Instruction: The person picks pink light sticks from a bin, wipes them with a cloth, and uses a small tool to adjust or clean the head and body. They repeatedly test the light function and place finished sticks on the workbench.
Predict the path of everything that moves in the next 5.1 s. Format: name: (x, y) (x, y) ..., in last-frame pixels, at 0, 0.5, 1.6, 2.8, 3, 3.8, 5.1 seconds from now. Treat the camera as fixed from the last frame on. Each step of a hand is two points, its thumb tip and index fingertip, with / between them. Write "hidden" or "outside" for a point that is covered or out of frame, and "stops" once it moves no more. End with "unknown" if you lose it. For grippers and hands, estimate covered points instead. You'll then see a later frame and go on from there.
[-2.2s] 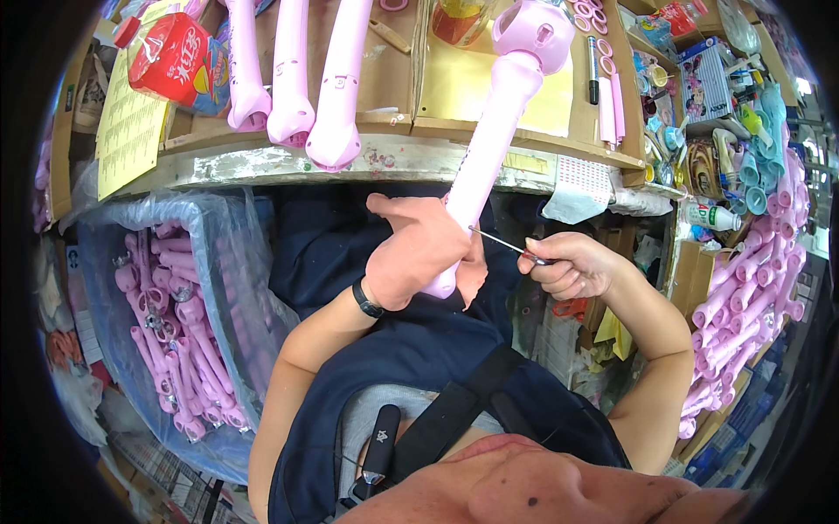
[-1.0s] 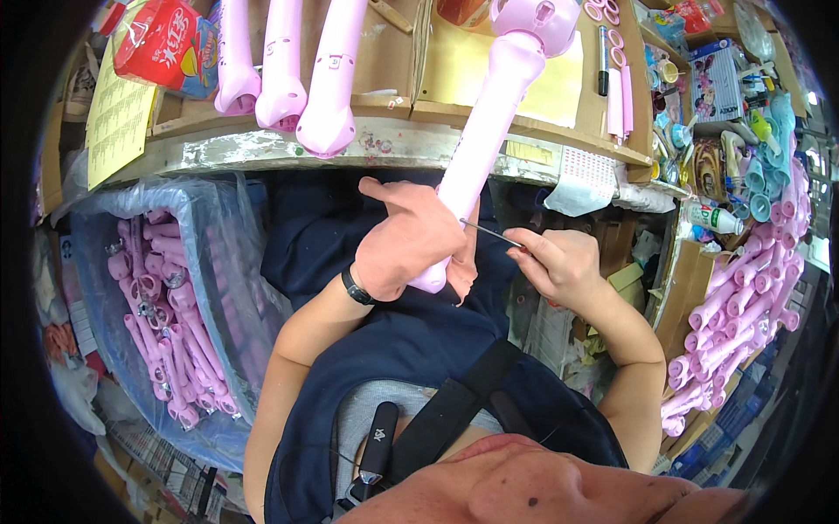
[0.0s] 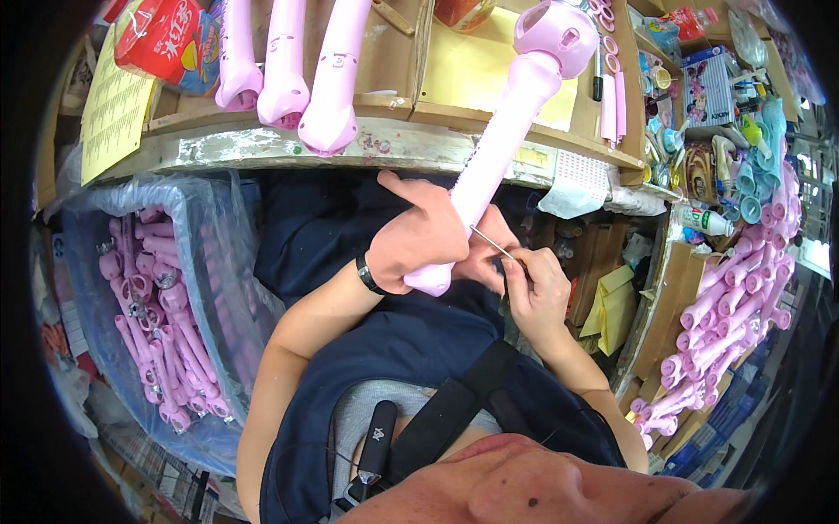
pink light stick: (505, 134) (500, 141) (501, 113) (497, 136) (500, 128) (504, 117) (505, 119)
small screwdriver: (505, 253) (511, 248) (502, 218) (524, 246) (524, 248) (533, 233) (536, 229)
salmon pink cloth: (422, 233) (399, 225) (585, 115) stops
yellow toothbrush: (391, 16) (391, 16) (391, 16) hidden hidden (593, 225) (629, 199)
left hand: (492, 275)/(480, 252) (471, 209)/(481, 216) (456, 222)/(456, 180) (455, 247)/(511, 212) (455, 247)/(512, 212) (476, 220)/(485, 183) (485, 217)/(492, 194)
right hand: (505, 259)/(509, 256) (515, 257)/(518, 250) (517, 231)/(515, 224) (387, 16)/(394, 4) (381, 14)/(403, 8) (543, 248)/(558, 252) (594, 219)/(590, 224)

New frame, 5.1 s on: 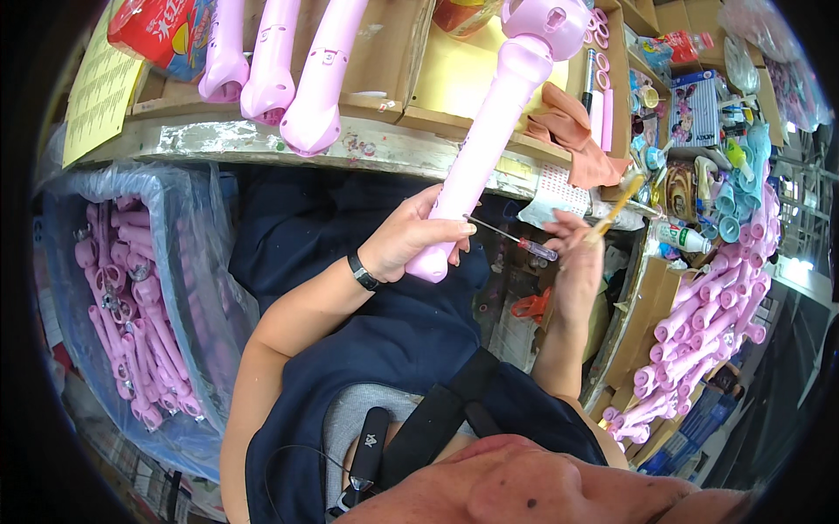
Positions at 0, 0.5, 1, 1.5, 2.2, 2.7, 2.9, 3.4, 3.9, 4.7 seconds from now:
pink light stick: (493, 128) (503, 119) (506, 118) stops
small screwdriver: (516, 240) (535, 229) stops
yellow toothbrush: (611, 215) (529, 183) (531, 180) (528, 193) (536, 176) (533, 176) (529, 177) (527, 183) (631, 206) (592, 211)
left hand: (467, 226)/(474, 202) (485, 216)/(488, 201) (493, 216)/(489, 203) (492, 217)/(492, 200) (493, 215)/(493, 202) (492, 215)/(494, 200) (494, 215)/(492, 200) (492, 217)/(491, 201) (489, 217)/(499, 200) (491, 228)/(489, 186)
right hand: (574, 233)/(570, 237) (560, 201)/(552, 188) (556, 191)/(545, 179) (563, 187)/(549, 177) (563, 188)/(549, 176) (564, 187)/(551, 173) (560, 192)/(548, 178) (564, 185)/(554, 172) (610, 246)/(609, 211) (547, 249)/(558, 235)

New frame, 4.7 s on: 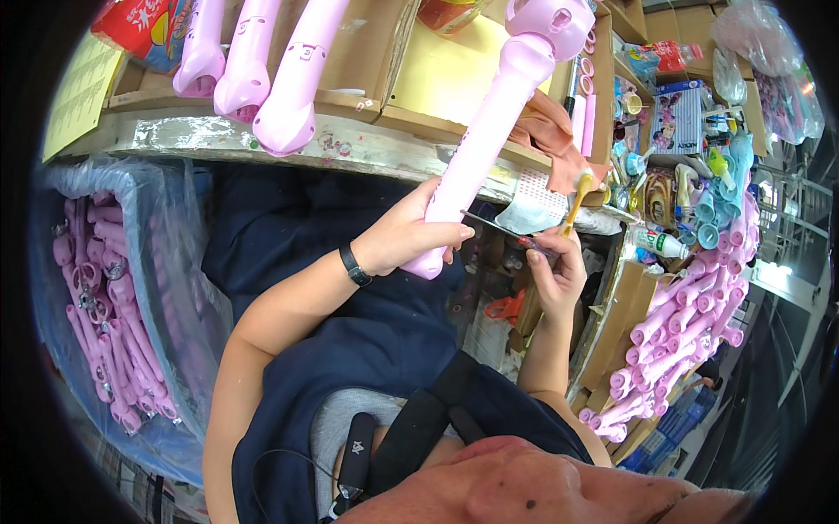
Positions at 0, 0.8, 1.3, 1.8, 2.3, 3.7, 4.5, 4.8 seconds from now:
pink light stick: (493, 122) (490, 120) (480, 129) (482, 136) (484, 135) (483, 134) (478, 135) (476, 133)
small screwdriver: (514, 236) (513, 240) (496, 249) (493, 255) (488, 252) hidden (490, 259) (492, 256)
yellow toothbrush: (572, 217) (562, 215) (539, 225) (505, 233) (481, 223) (476, 229) (603, 112) hidden
left hand: (468, 232)/(466, 189) (479, 225)/(474, 198) (436, 246)/(483, 209) (430, 251)/(482, 214) (430, 252)/(484, 203) (425, 250)/(483, 200) stops
right hand: (524, 253)/(535, 239) (528, 253)/(527, 241) (512, 263)/(508, 250) (516, 236)/(516, 227) (497, 221)/(500, 219) (497, 212)/(506, 211) (590, 131)/(587, 124) (575, 73)/(584, 60)

